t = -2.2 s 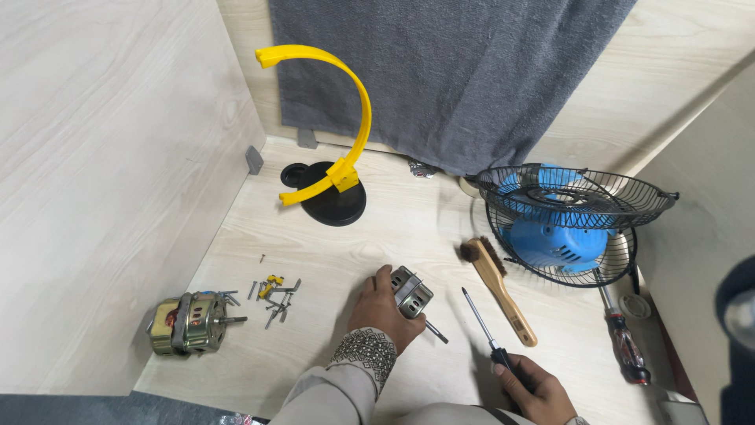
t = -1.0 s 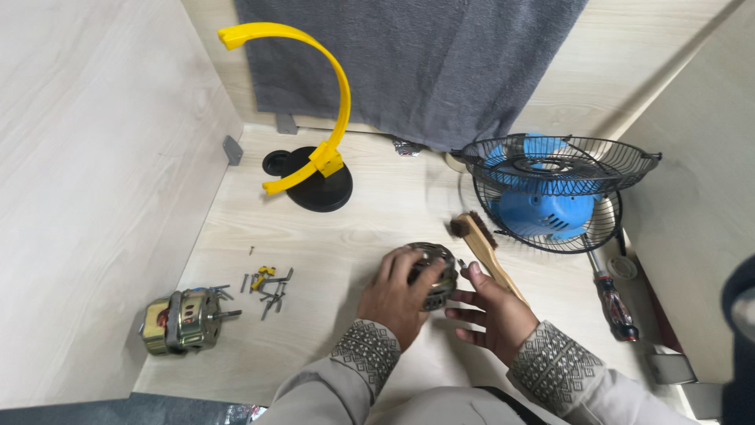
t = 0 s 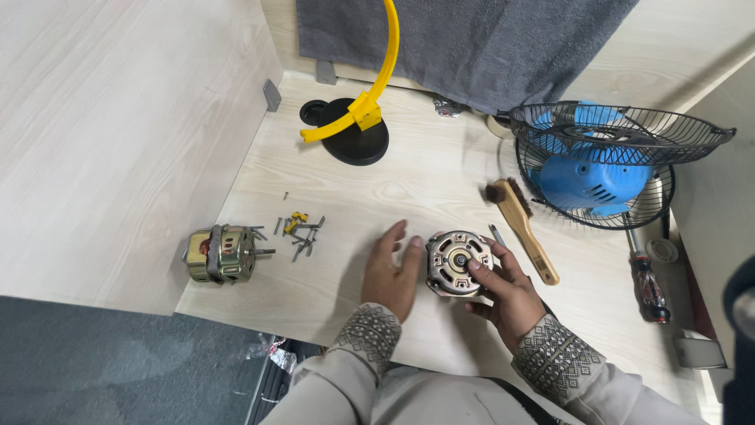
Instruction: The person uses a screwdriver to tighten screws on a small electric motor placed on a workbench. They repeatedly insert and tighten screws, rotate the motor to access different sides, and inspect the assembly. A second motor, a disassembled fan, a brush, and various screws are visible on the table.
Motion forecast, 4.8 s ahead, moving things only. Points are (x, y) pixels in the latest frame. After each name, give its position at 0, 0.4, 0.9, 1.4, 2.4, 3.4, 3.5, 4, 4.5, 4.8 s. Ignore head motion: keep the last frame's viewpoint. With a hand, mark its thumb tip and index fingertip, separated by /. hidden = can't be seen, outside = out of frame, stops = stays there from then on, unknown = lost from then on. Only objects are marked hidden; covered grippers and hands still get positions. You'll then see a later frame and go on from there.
silver electric motor: (458, 264) (462, 257) (465, 257) (467, 250) (484, 266) (469, 276) (470, 277) (470, 254) (468, 242) (472, 239)
bent metal bracket: (311, 227) (311, 227) (325, 215) (464, 195) (499, 228) (495, 246) (494, 246) (504, 230) (497, 206) (493, 215)
left hand: (416, 241)/(404, 225) (322, 252)/(305, 235) (321, 242)/(304, 217) (442, 222)/(443, 218) (476, 244)/(476, 234) (460, 270)/(462, 245) (464, 265)/(464, 239) (486, 288)/(459, 225) (488, 273)/(452, 216) (483, 274)/(456, 203)
right hand: (477, 264)/(485, 242) (481, 253)/(482, 239) (485, 253)/(483, 240) (488, 244)/(482, 235) (511, 250)/(510, 242) (494, 270)/(496, 261) (493, 270)/(494, 261) (505, 253)/(508, 242) (497, 229)/(502, 225) (493, 234)/(500, 222)

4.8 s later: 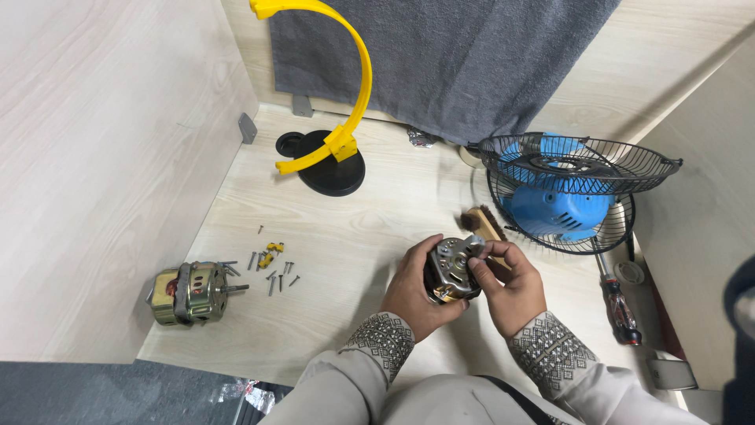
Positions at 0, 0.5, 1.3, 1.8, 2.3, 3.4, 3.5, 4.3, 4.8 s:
silver electric motor: (452, 270) (443, 277) (430, 279) (429, 279) (430, 278) (429, 277) (430, 278) (430, 279) (383, 284)
bent metal bracket: (471, 247) (458, 268) (440, 269) (441, 265) (440, 265) (434, 261) (434, 261) (436, 264) (386, 268)
left hand: (464, 305)/(436, 235) (443, 318)/(431, 241) (410, 286)/(422, 242) (417, 274)/(423, 244) (417, 272)/(423, 244) (416, 271)/(420, 243) (416, 271)/(420, 244) (418, 276)/(421, 245) (366, 280)/(372, 254)
right hand: (472, 264)/(478, 252) (470, 285)/(475, 267) (449, 284)/(453, 265) (449, 284)/(450, 262) (447, 282)/(449, 263) (462, 277)/(460, 266) (464, 275)/(462, 266) (464, 275)/(462, 266) (436, 268)/(431, 266)

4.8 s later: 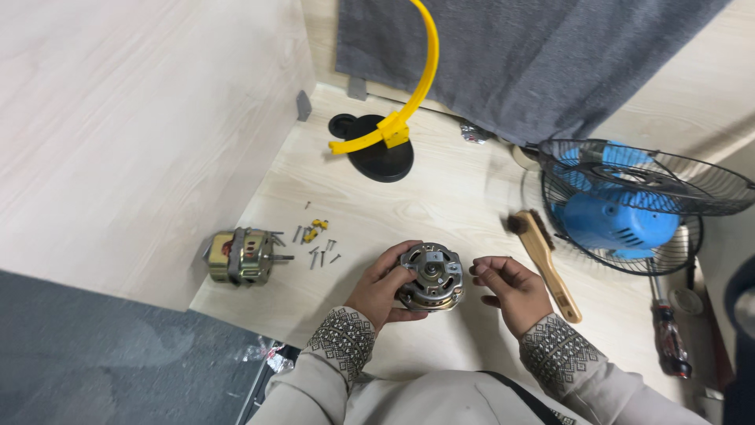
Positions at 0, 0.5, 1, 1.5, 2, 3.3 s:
silver electric motor: (429, 277) (344, 275) (331, 277) (386, 261) (459, 248) (468, 253)
bent metal bracket: (434, 262) (347, 262) (333, 263) (393, 250) (470, 237) (481, 243)
small steel screw: hidden hidden hidden hidden (511, 294) (502, 255)
left hand: (413, 271)/(420, 246) (324, 274)/(332, 244) (311, 275)/(321, 245) (369, 259)/(379, 231) (447, 240)/(457, 218) (455, 248)/(466, 222)
right hand: (482, 269)/(476, 266) (374, 284)/(358, 255) (363, 279)/(352, 259) (440, 274)/(437, 267) (520, 299)/(516, 296) (509, 258)/(514, 245)

